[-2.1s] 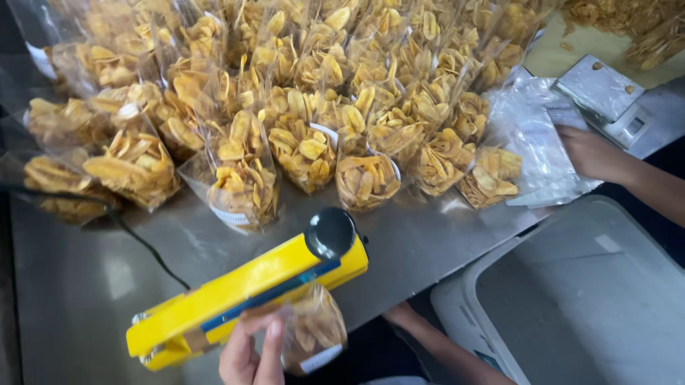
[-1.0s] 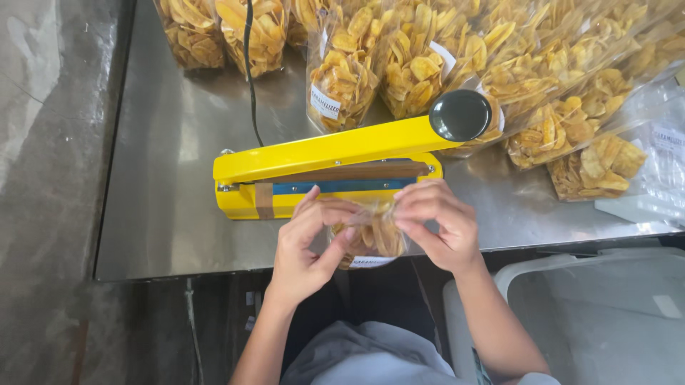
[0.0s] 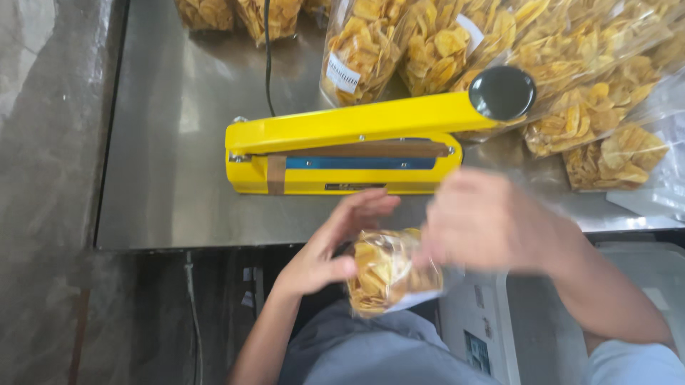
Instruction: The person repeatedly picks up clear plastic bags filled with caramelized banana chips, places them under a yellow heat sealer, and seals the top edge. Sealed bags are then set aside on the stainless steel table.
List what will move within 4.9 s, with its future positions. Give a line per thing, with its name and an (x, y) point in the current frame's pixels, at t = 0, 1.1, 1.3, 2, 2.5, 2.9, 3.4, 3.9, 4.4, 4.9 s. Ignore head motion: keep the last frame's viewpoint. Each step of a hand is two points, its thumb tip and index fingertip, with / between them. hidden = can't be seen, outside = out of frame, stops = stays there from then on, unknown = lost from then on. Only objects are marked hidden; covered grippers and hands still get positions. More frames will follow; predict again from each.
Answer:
yellow heat sealer with hinged lever: (345, 150) (345, 150) (345, 152) (332, 139) (329, 135) (333, 141) (330, 143) (340, 147) stops
clear bag of banana chips: (394, 272) (379, 221) (381, 224) (370, 228) (356, 247) (357, 222) (352, 232) (357, 235) (353, 221) (346, 225)
left hand: (364, 276)/(385, 218) (338, 212)/(369, 206) (338, 213)/(368, 204) (333, 194)/(371, 204) (318, 202)/(353, 208) (312, 182)/(359, 179) (317, 189)/(355, 192) (318, 192)/(348, 194) (316, 171)/(368, 172) (314, 174)/(365, 183)
right hand: (420, 256)/(432, 241) (400, 116)/(388, 97) (398, 127)/(389, 112) (402, 135)/(403, 114) (402, 137)/(408, 113) (397, 128)/(401, 109) (396, 128)/(402, 114) (396, 122)/(402, 110) stops

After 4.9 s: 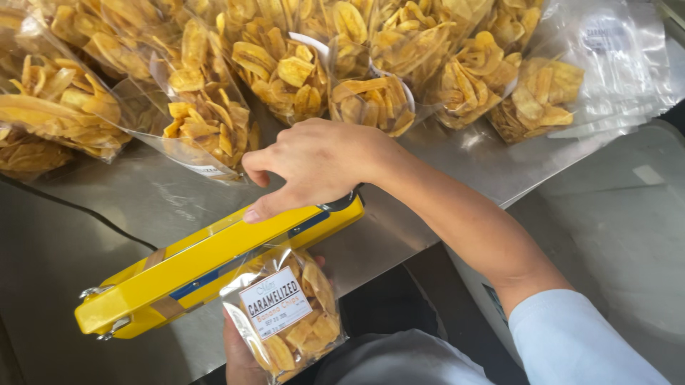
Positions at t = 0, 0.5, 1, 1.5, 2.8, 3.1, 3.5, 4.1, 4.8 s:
clear bag of banana chips: (285, 313) (312, 272) (316, 272) (319, 272) (339, 301) (352, 294) (425, 197) stops
clear bag of banana chips: (471, 83) (471, 83) (471, 83) (471, 83) (471, 83) (471, 83) (471, 83) (562, 59) (298, 287)
left hand: (220, 290)/(288, 253) (244, 283)/(282, 251) (251, 282)/(293, 251) (254, 279)/(293, 249) (297, 369)/(314, 317) outside/(332, 303) (422, 272)/(378, 223) (455, 286)/(405, 249) (215, 362)/(225, 300)
right hand: (252, 222)/(277, 182) (253, 222)/(263, 185) (276, 221)/(252, 176) (239, 257)/(224, 222) (367, 348)/(343, 292) (384, 321)/(359, 282) (513, 190)/(517, 165) outside (304, 289)/(286, 262)

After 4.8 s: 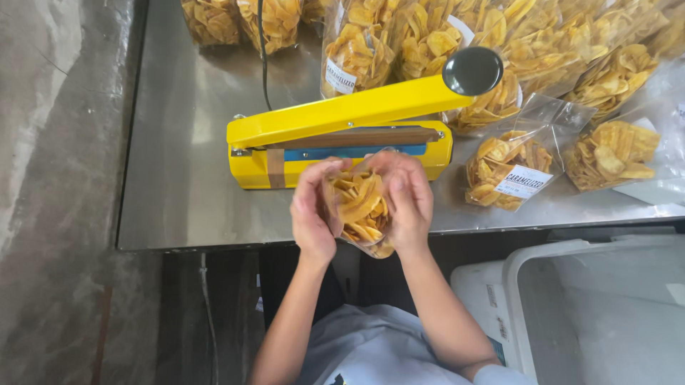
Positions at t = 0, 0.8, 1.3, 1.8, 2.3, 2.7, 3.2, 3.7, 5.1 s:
clear bag of banana chips: (362, 207) (367, 205) (366, 211) (384, 236) (372, 206) (377, 208) (377, 216) (367, 236) (371, 237)
left hand: (317, 195)/(333, 164) (361, 215)/(359, 198) (368, 204)/(351, 175) (356, 257)/(360, 223) (322, 201)/(366, 193) (325, 203)/(366, 193) (324, 205)/(363, 195) (319, 210)/(366, 210) (324, 211)/(368, 211)
right hand: (397, 180)/(385, 162) (398, 209)/(396, 201) (384, 202)/(411, 173) (396, 253)/(417, 237) (348, 145)/(349, 112) (419, 66)/(397, 65) (412, 112)/(407, 113) (410, 114)/(417, 111) (408, 116)/(417, 111)

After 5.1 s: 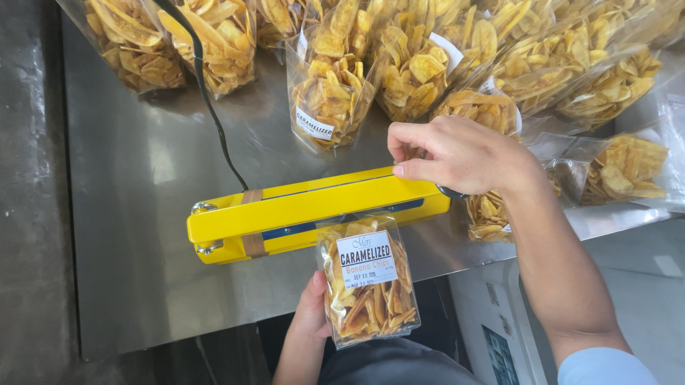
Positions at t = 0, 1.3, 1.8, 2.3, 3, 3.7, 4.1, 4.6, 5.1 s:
yellow heat sealer with hinged lever: (319, 213) (314, 198) stops
clear bag of banana chips: (492, 212) (492, 212) (492, 212) (492, 212) (492, 212) (492, 212) (483, 179) (498, 347) (536, 281)
clear bag of banana chips: (369, 280) (372, 274) (373, 275) (372, 278) (416, 369) (664, 380) (547, 300) (508, 286) (466, 263)
left hand: (316, 273)/(363, 258) (328, 252)/(366, 238) (330, 254)/(368, 238) (330, 255)/(366, 239) (371, 356)/(384, 294) (606, 164)/(635, 143) (478, 209)/(473, 202) (476, 333)/(473, 329) (520, 291)/(516, 289)
right hand: (399, 174)/(408, 163) (366, 203)/(351, 175) (323, 215)/(311, 184) (364, 206)/(347, 178) (498, 384)/(433, 309) outside (549, 302)/(563, 295) (500, 282)/(497, 275) (460, 265)/(451, 262)

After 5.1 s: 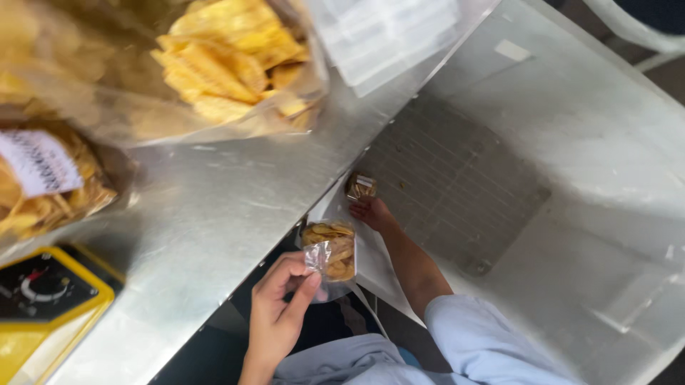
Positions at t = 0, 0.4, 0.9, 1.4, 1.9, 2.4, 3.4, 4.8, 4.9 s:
clear bag of banana chips: (329, 253) (382, 217) (354, 238) (293, 286) hidden hidden hidden hidden hidden
clear bag of banana chips: (361, 187) (353, 207) (353, 207) (353, 207) hidden hidden hidden hidden hidden
clear bag of banana chips: (238, 62) (238, 62) (238, 62) (260, 70) (195, 276) outside outside outside outside
left hand: (318, 275)/(314, 275) (406, 265)/(400, 260) (381, 263)/(380, 250) (313, 139)/(117, 92) outside outside outside outside outside
right hand: (359, 191)/(351, 191) (437, 220)/(414, 210) (370, 156)/(377, 142) (430, 167)/(429, 156) (201, 254)/(170, 185) outside outside outside outside

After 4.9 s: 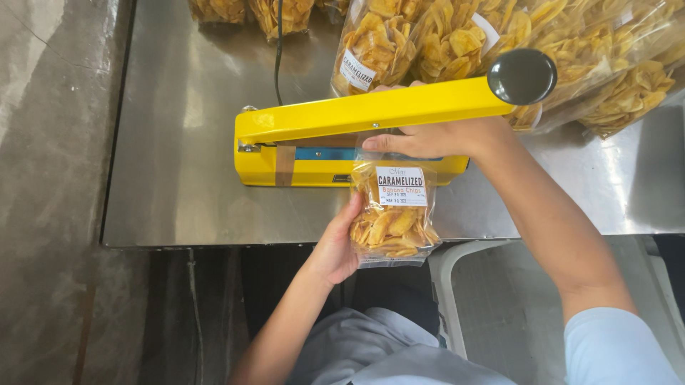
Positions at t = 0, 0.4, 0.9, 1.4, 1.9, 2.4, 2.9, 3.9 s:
yellow heat sealer with hinged lever: (353, 138) (353, 138) (355, 146) (350, 155) (349, 154) (350, 152) (350, 150) (351, 146)
clear bag of banana chips: (393, 212) (397, 209) (398, 216) (392, 241) (392, 256) stops
right hand: (363, 149)/(368, 118) (355, 132)/(346, 111) (409, 106)/(393, 99) (407, 113)/(405, 114) (411, 114)/(401, 107) stops

